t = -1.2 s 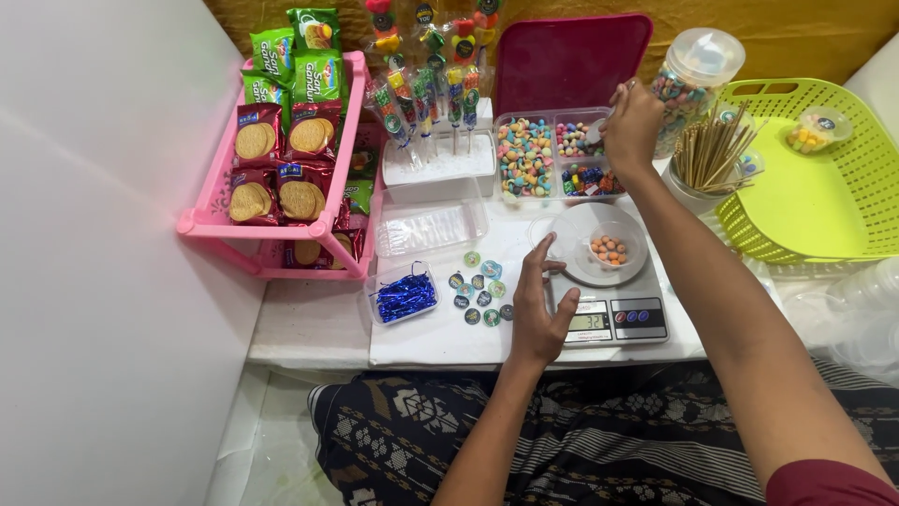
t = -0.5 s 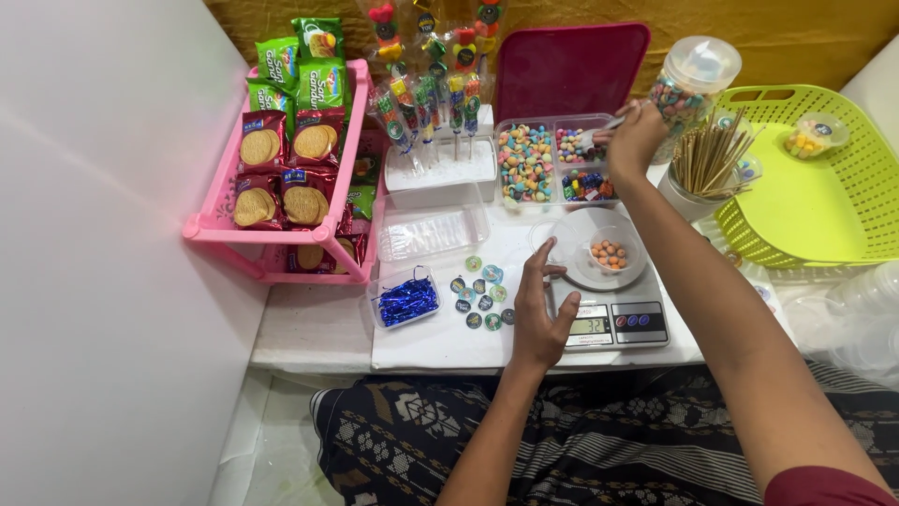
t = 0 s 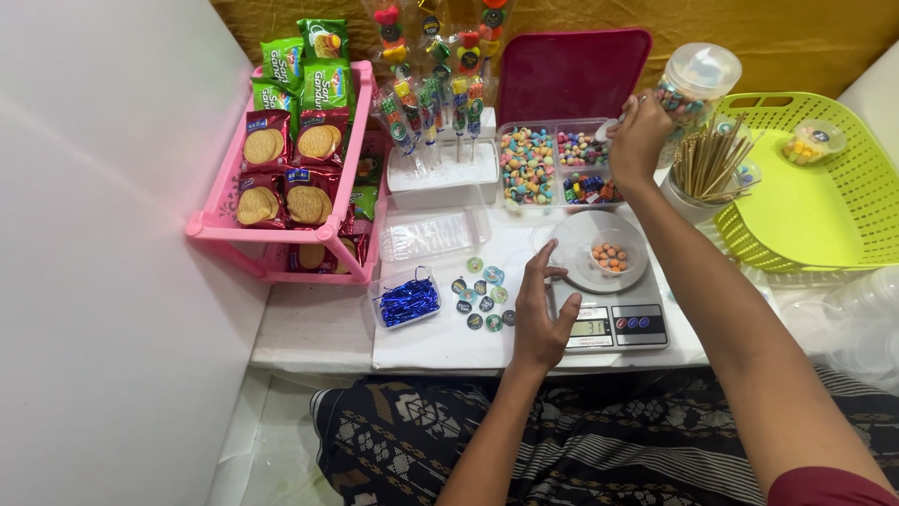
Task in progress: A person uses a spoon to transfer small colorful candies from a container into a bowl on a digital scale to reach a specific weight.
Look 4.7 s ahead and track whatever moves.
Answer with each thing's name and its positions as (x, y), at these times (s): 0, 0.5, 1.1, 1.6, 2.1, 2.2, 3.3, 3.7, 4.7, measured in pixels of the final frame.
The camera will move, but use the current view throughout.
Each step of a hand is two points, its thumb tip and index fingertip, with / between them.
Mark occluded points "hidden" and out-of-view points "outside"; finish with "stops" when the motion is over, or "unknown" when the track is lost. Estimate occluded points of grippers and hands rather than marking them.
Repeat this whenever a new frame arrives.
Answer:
right hand: (638, 94)/(624, 112) (643, 101)/(622, 115) (649, 110)/(627, 123) (647, 111)/(627, 121) (655, 125)/(641, 125) (652, 123)/(638, 124) (625, 114)/(609, 126) (634, 110)/(615, 123) (638, 107)/(617, 121)

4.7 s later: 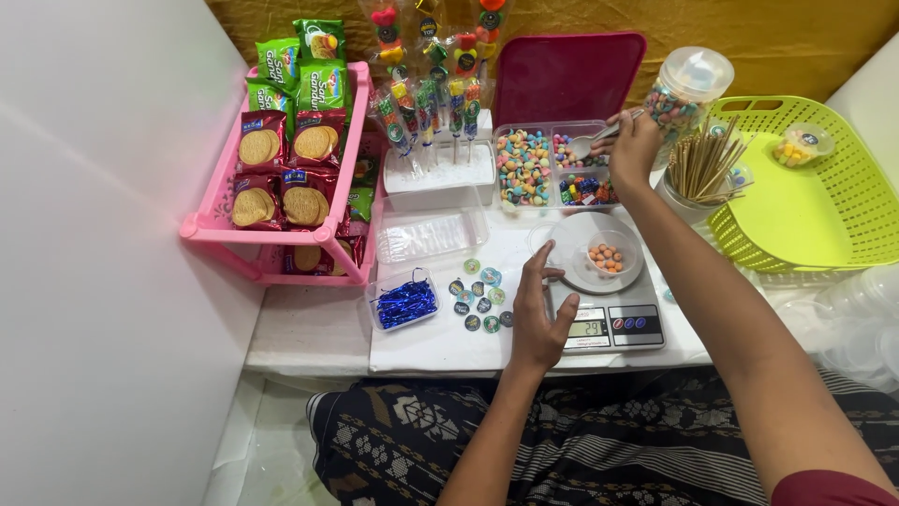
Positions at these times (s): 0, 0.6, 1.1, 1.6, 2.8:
right hand: (631, 111)/(611, 124) (620, 104)/(602, 123) (627, 108)/(608, 127) (632, 108)/(611, 125) (608, 119)/(601, 130)

